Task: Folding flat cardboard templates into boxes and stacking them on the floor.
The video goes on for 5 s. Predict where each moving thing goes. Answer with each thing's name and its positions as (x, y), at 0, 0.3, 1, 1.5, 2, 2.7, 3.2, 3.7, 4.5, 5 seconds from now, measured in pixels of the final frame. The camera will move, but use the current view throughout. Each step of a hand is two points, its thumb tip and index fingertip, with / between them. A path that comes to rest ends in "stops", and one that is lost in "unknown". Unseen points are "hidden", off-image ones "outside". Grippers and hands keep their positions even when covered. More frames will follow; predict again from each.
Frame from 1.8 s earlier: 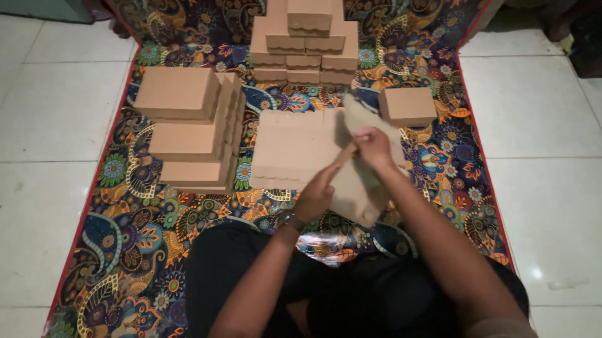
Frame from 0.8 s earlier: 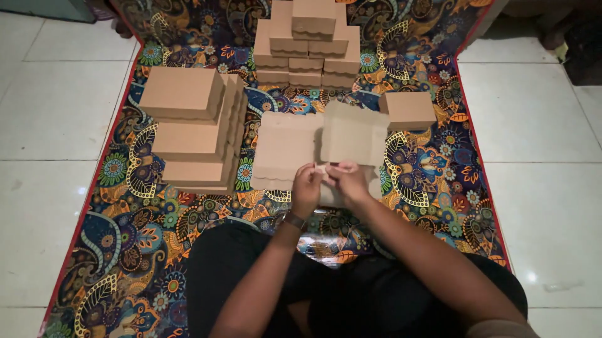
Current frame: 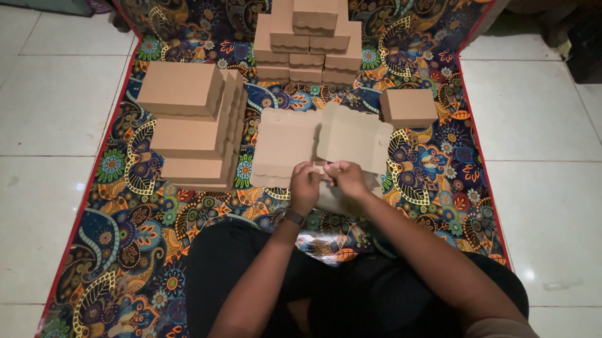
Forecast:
brown cardboard box template: (348, 160) (347, 160) (343, 160) (338, 158) (314, 146) (296, 164) (296, 158) (300, 163) (298, 159) (312, 173)
left hand: (317, 172)/(318, 175) (317, 173)/(318, 174) (331, 172)/(319, 165) (316, 176)/(314, 168) (303, 165)/(304, 170) (300, 156)/(291, 154) (326, 170)/(325, 157) (323, 172)/(320, 159) (331, 172)/(329, 161) (289, 161)/(263, 146)
right hand: (327, 169)/(326, 169) (327, 171)/(324, 170) (324, 179)/(321, 176) (320, 183)/(324, 178) (350, 151)/(357, 142) (310, 176)/(311, 165) (333, 163)/(333, 167) (335, 166)/(333, 168) (324, 172)/(327, 166) (337, 185)/(341, 184)

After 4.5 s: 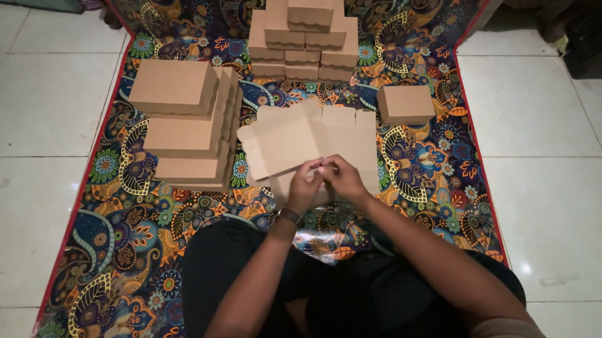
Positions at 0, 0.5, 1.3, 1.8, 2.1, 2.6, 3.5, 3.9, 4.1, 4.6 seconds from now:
brown cardboard box template: (292, 158) (306, 171) (330, 179) (330, 179) (329, 179) (329, 179) (329, 178) (334, 178) (331, 171) (326, 168)
left hand: (324, 169)/(323, 159) (283, 159)/(256, 145) (321, 158)/(325, 151) (316, 149)/(318, 149) (315, 149)/(316, 148) (313, 150)/(314, 151) (328, 155)/(322, 150) (332, 168)/(333, 149) (343, 174)/(357, 165) (356, 181)/(358, 171)
right hand: (317, 170)/(321, 164) (331, 183)/(335, 181) (352, 136)/(349, 144) (322, 156)/(323, 156) (327, 155)/(323, 155) (323, 154)/(323, 155) (328, 155)/(330, 147) (326, 158)/(328, 156) (339, 151)/(337, 151) (336, 151)/(336, 159)

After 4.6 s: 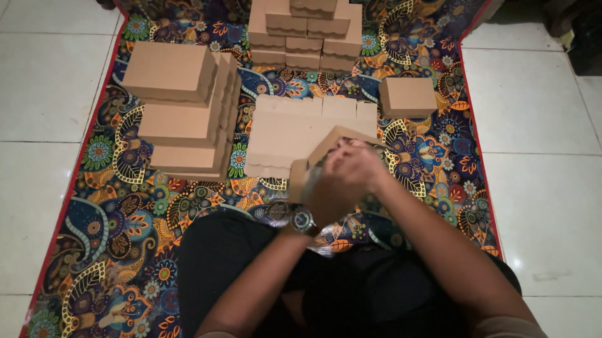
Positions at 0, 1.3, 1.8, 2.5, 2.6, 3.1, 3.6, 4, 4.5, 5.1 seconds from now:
brown cardboard box template: (329, 161) (309, 159) (301, 161) (298, 159) (299, 158) (295, 157) (291, 160) (298, 158) (327, 155) (322, 160)
left hand: (359, 176)/(362, 166) (316, 140)/(297, 139) (317, 150)/(310, 145) (323, 151)/(323, 143) (321, 151)/(322, 142) (325, 152)/(328, 141) (324, 153)/(325, 137) (345, 156)/(327, 139) (298, 142)/(293, 138) (285, 155)/(290, 137)
right hand: (339, 145)/(340, 152) (338, 144)/(336, 143) (334, 148)/(329, 143) (330, 147)/(331, 146) (329, 148)/(330, 147) (328, 148)/(328, 147) (326, 151)/(324, 144) (325, 153)/(328, 142) (356, 132)/(365, 121) (359, 147)/(353, 132)

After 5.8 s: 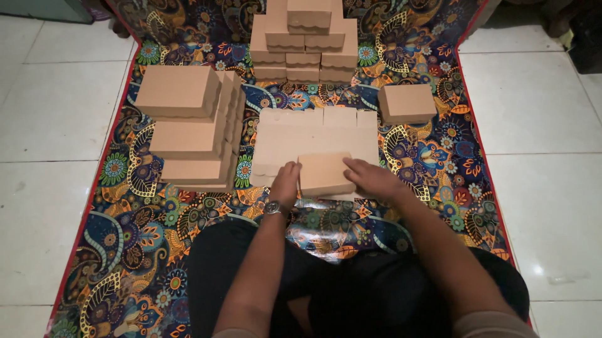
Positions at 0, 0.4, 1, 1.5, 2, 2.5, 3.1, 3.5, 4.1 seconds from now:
brown cardboard box template: (325, 174) (327, 176) (331, 173) (331, 160) (411, 136) (417, 129) (416, 124) (417, 124) (416, 132)
left hand: (301, 162)/(303, 164) (299, 173)/(304, 166) (314, 174)/(298, 169) (313, 166)/(302, 169) (320, 176)/(311, 161) (320, 176)/(311, 162) (320, 177)/(312, 164) (320, 181)/(312, 162) (313, 178)/(315, 167)
right hand: (356, 186)/(346, 172) (350, 205)/(334, 173) (326, 202)/(319, 170) (329, 179)/(321, 165) (412, 152)/(402, 137) (415, 146)/(411, 136) (415, 139)/(408, 132) (414, 140)/(409, 132) (362, 160)/(354, 161)

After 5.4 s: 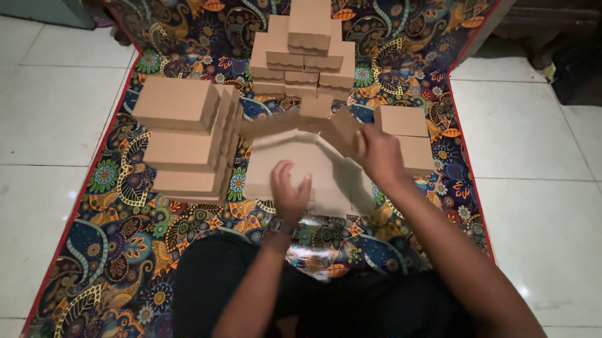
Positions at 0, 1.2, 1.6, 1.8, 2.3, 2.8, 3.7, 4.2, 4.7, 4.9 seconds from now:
brown cardboard box template: (310, 127) (309, 166) (315, 161) (314, 160) (311, 165) (310, 167) (310, 165) (308, 166) (315, 175) (318, 180)
left hand: (308, 173)/(295, 163) (288, 177)/(278, 170) (311, 192)/(310, 177) (313, 187)/(311, 172) (289, 179)/(295, 167) (320, 196)/(311, 178) (313, 196)/(306, 178) (288, 177)/(283, 167) (301, 182)/(285, 171) (307, 192)/(302, 167)
right hand: (358, 134)/(359, 134) (330, 172)/(337, 154) (312, 204)/(322, 185) (312, 206)/(322, 183) (331, 187)/(319, 186) (314, 209)/(315, 196) (323, 203)/(312, 185) (325, 187)/(329, 176) (329, 186)/(343, 172) (329, 197)/(331, 175)

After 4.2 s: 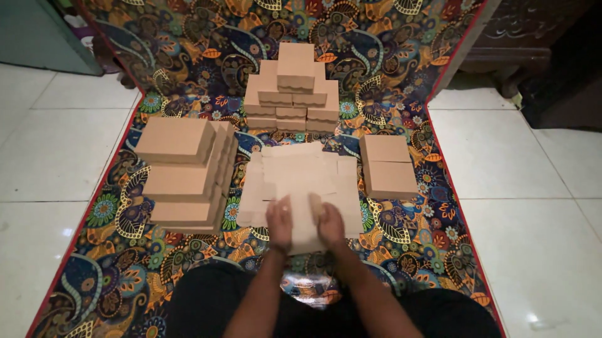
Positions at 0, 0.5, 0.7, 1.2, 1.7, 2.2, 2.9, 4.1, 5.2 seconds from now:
brown cardboard box template: (301, 195) (309, 204) (311, 209) (309, 215) (313, 224) (314, 226) (314, 227) (320, 204) (317, 196)
left hand: (282, 206)/(277, 197) (295, 211)/(280, 201) (300, 221)/(295, 196) (292, 211)/(293, 206) (298, 220)/(289, 195) (302, 206)/(297, 203) (295, 201)/(281, 176) (314, 240)/(311, 221) (298, 214)/(304, 204)
right hand: (318, 216)/(322, 206) (322, 215)/(336, 201) (321, 226)/(324, 204) (326, 209)/(325, 210) (327, 219)/(331, 196) (322, 207)/(324, 204) (326, 203)/(338, 178) (327, 229)/(329, 229) (335, 225)/(323, 216)

